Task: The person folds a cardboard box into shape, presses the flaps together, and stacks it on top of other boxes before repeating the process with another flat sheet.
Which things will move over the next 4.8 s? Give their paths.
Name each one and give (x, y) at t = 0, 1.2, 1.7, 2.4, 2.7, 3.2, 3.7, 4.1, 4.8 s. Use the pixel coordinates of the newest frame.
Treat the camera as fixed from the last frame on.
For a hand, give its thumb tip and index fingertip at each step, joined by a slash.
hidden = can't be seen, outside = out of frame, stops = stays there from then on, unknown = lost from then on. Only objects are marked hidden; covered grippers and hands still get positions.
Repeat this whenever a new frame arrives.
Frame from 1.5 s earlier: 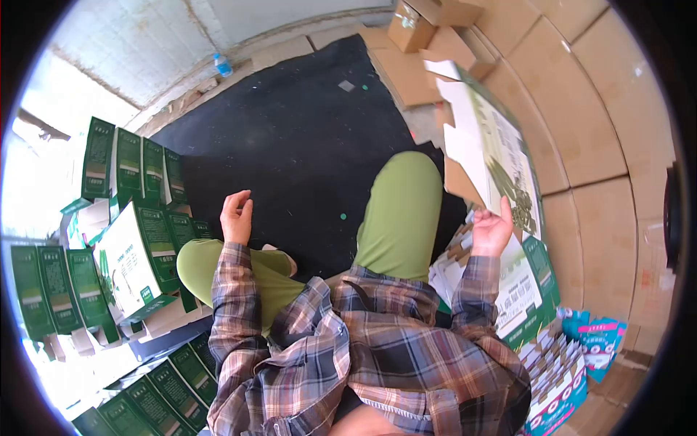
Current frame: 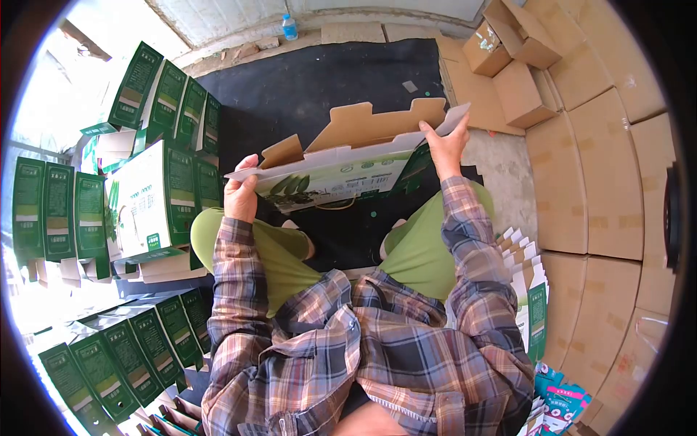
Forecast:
green and white radish box: (346, 163) (336, 161) (333, 155) (332, 163) (337, 162) (340, 189) (341, 159) (339, 144) (336, 158)
left hand: (252, 173)/(251, 156) (274, 169)/(247, 143) (273, 171)/(267, 147) (278, 165)/(269, 147) (296, 161)/(283, 125) (255, 144)/(264, 151) (257, 160)/(254, 148) (254, 160)/(262, 157) (284, 176)/(275, 153)
right hand: (424, 122)/(470, 113) (417, 129)/(417, 102) (386, 140)/(385, 108) (383, 152)/(390, 121) (380, 155)/(387, 120) (416, 126)/(412, 135) (423, 130)/(415, 135) (419, 153)/(416, 149) (406, 140)/(402, 139)

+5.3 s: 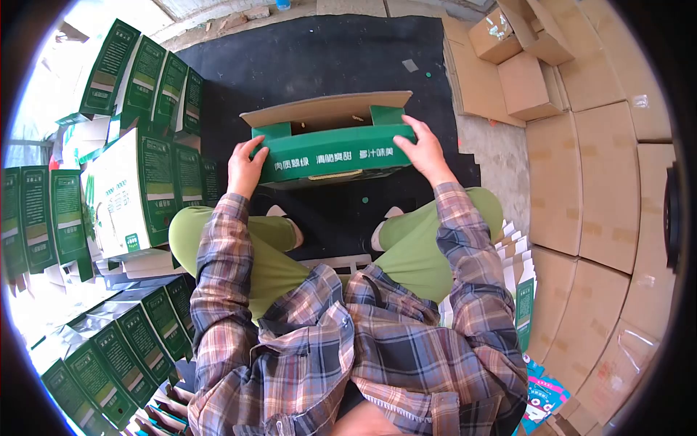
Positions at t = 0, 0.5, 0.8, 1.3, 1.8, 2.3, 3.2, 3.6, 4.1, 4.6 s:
green and white radish box: (331, 140) (331, 142) (331, 142) (329, 141) (334, 143) (234, 62) (83, 245) (145, 313) (216, 318) (217, 308)
left hand: (269, 150)/(267, 139) (299, 181)/(300, 142) (300, 180)/(302, 139) (312, 175)/(310, 135) (315, 176)/(311, 140) (247, 134)/(203, 110) (88, 295)/(87, 285) (175, 374)/(171, 357) (227, 352)/(231, 342) (229, 341)/(234, 329)
right hand: (395, 135)/(400, 117) (383, 167)/(379, 135) (378, 169)/(376, 130) (375, 146)/(386, 120) (434, 126)/(427, 121) (453, 121)/(446, 118) (432, 118)/(426, 114) (424, 116)/(421, 111) (441, 112)/(439, 107) (455, 121)/(454, 115)

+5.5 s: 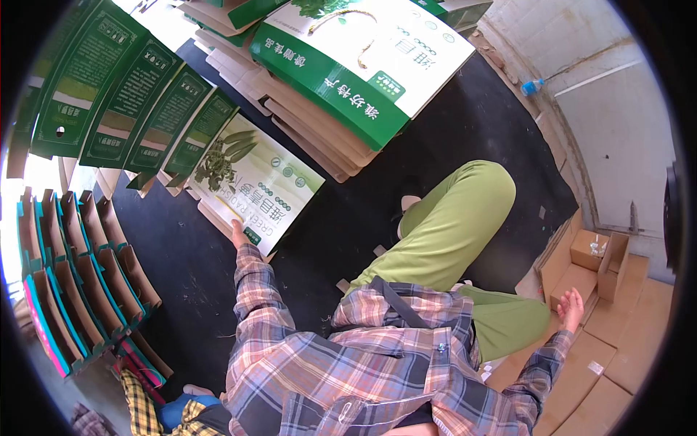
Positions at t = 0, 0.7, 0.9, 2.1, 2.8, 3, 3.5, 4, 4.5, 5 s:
green and white radish box: (256, 183) (247, 178) (257, 180) (282, 175) stops
green and white radish box: (485, 387) (485, 387) (485, 387) (431, 415) (451, 420) (483, 417) (596, 318) (586, 290) (580, 278) (579, 277)
left hand: (230, 215)/(240, 213) (225, 202)/(217, 209) (243, 194)/(234, 191) (504, 239)/(508, 234) (502, 239)/(507, 235) (513, 240)/(516, 235) (537, 193)/(539, 177) (526, 155)/(525, 150) (509, 172)/(509, 158) (513, 184)/(515, 174)
right hand: (573, 289)/(573, 285) (554, 325)/(546, 322) (553, 321)/(543, 318) (414, 386)/(412, 383) (445, 403)/(446, 396) (477, 406)/(476, 399) (559, 369)/(558, 354) (563, 309)/(558, 302) (574, 291)/(569, 291) (559, 284)/(575, 286)

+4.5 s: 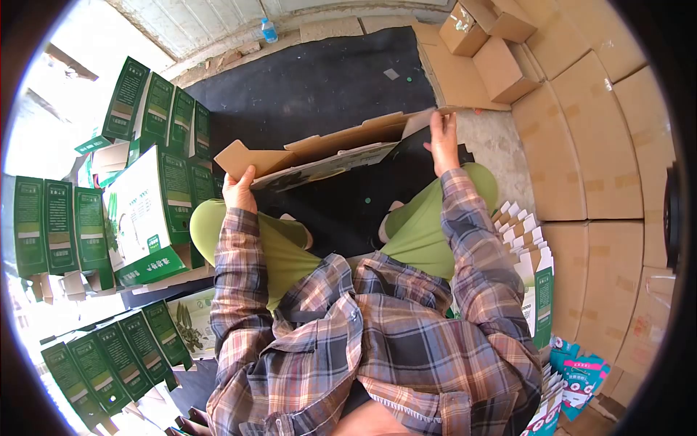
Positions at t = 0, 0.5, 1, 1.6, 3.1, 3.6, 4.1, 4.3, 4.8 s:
green and white radish box: (340, 153) (341, 150) (324, 146) (321, 148) (311, 151) (316, 153) (319, 154) (322, 148) (317, 127)
left hand: (249, 164)/(241, 156) (254, 169)/(250, 160) (223, 163)/(222, 158) (254, 152)/(251, 122) (277, 168)/(271, 147) (301, 189)/(287, 165) (248, 153)/(235, 145) (241, 145)/(259, 149) (235, 153)/(249, 150)
right hand: (435, 110)/(447, 107) (419, 127)/(440, 99) (416, 140)/(422, 104) (414, 149)/(418, 114) (369, 158)/(371, 126) (368, 179)/(367, 146) (407, 115)/(406, 111) (402, 120)/(392, 136) (415, 113)/(406, 115)

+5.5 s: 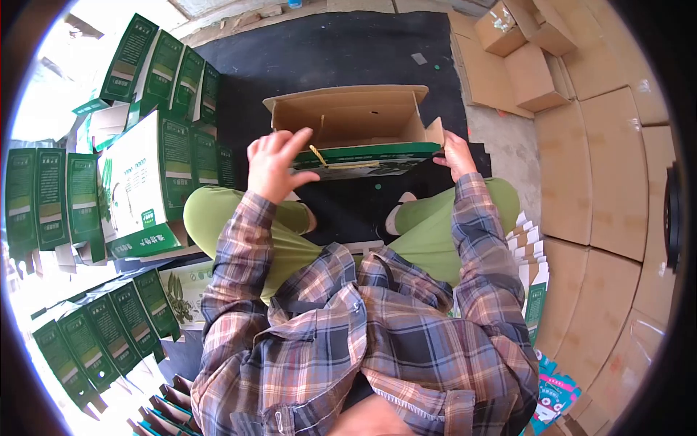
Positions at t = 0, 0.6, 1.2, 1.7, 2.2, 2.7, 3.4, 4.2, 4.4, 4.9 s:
green and white radish box: (354, 133) (350, 134) (350, 133) (349, 135) (348, 135) (342, 136) (162, 123) (194, 315) (192, 307) (176, 308)
left hand: (307, 164)/(303, 130) (283, 136)/(265, 113) (292, 141)/(286, 127) (316, 173)/(314, 134) (321, 170)/(318, 129) (325, 169)/(317, 134) (143, 199)/(140, 172) (203, 348)/(205, 335) (203, 337)/(205, 328) (162, 302)/(154, 296)
right hand: (439, 125)/(431, 129) (431, 138)/(431, 122) (418, 113)/(415, 113) (400, 164)/(393, 131) (395, 167)/(390, 127) (401, 150)/(401, 111) (455, 120)/(454, 109) (493, 115)/(492, 107) (512, 135)/(512, 128) (519, 161)/(517, 150)

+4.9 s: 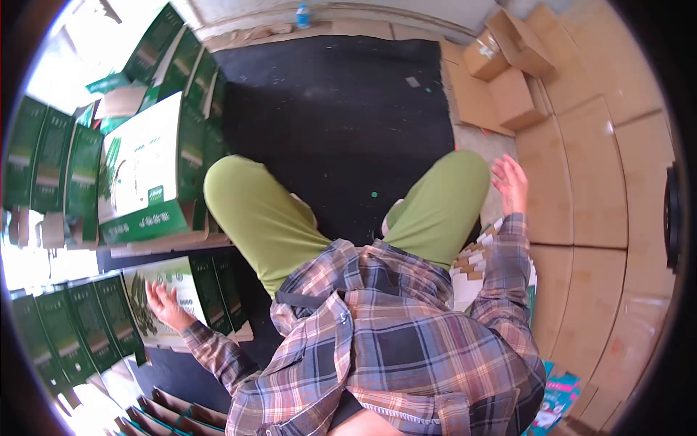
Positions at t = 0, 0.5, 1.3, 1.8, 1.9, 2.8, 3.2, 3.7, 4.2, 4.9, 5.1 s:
green and white radish box: (479, 289) (479, 289) (496, 315) (524, 303) (537, 286) (385, 138) (375, 131) (372, 130) (366, 126) (377, 137) (367, 137)
left hand: (159, 288)/(150, 283) (326, 151)/(328, 143) (334, 177)/(332, 170) (339, 183)/(338, 174) (340, 181)/(339, 171) (252, 119)/(249, 110) (276, 127)/(271, 120) (282, 139)/(281, 134) (254, 122)/(243, 118) (310, 152)/(316, 141) (310, 153)/(316, 140)
right hand: (508, 160)/(504, 153) (507, 237)/(502, 236) (462, 309)/(457, 302) (512, 288)/(507, 282) (520, 276)/(516, 269) (481, 141)/(465, 144) (463, 124)/(467, 125) (433, 125)/(463, 107) (447, 133)/(452, 108) (448, 143)/(455, 118) (433, 145)/(431, 124)

